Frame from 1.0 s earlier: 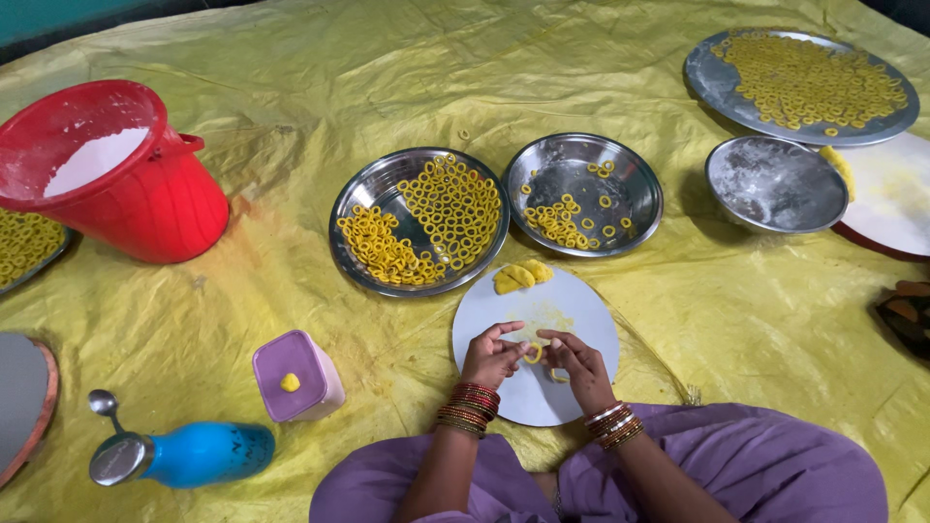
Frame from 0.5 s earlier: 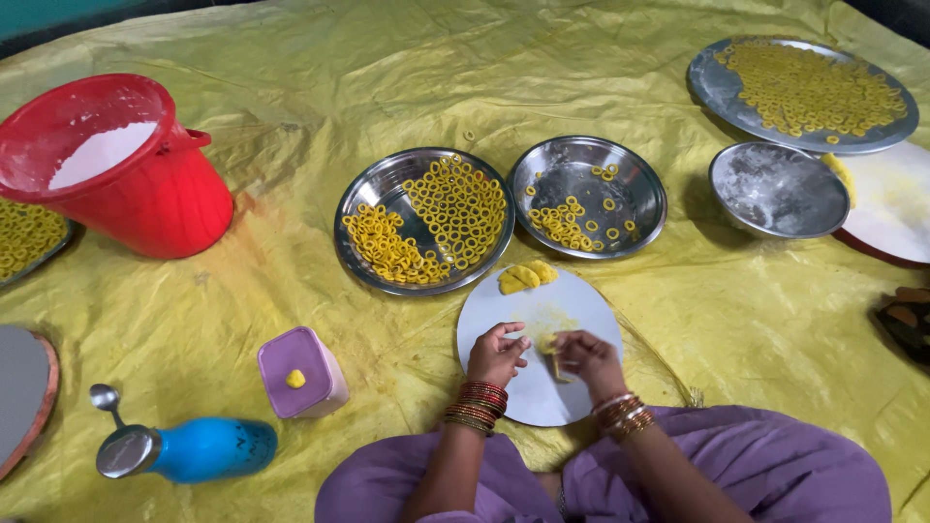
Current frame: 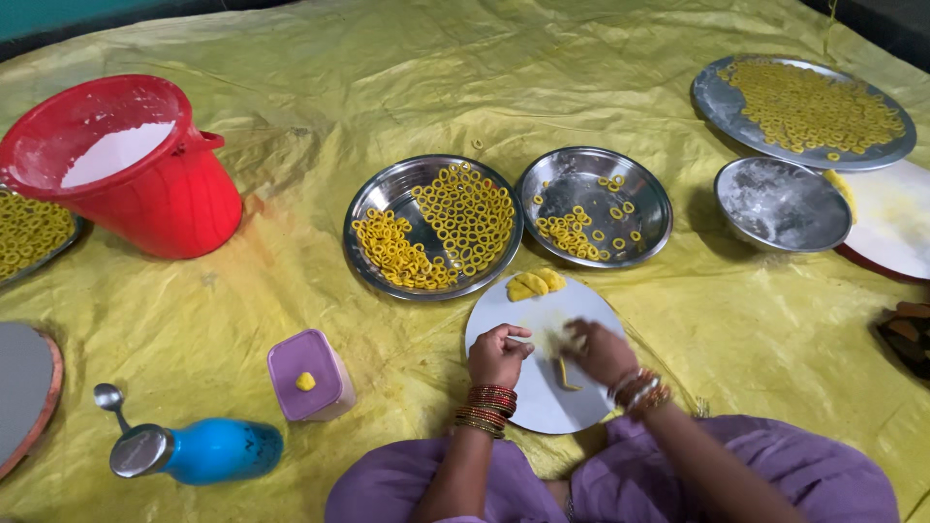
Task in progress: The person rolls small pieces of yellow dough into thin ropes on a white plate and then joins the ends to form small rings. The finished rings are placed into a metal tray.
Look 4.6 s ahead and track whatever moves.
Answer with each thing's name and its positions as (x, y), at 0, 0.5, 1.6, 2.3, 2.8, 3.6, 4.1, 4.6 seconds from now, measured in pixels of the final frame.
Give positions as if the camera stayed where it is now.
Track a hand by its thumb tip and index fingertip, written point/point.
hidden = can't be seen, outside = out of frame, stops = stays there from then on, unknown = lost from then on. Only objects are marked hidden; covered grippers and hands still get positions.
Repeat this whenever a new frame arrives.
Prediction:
thin yellow dough rope: (564, 376) (544, 369) (544, 345) (544, 341) (546, 346) (539, 342) (540, 343) (540, 350)
left hand: (532, 349)/(527, 336) (532, 364)/(541, 345) (530, 350)/(536, 340) (540, 350)/(535, 324) (542, 357)/(544, 324) (527, 342)/(531, 330) stops
right hand: (563, 351)/(571, 329) (560, 374)/(558, 368) (557, 357)/(550, 345) (547, 361)/(542, 357) (560, 354)/(549, 357) (554, 363)/(556, 355) (554, 361)/(552, 357) (556, 354)/(550, 346)

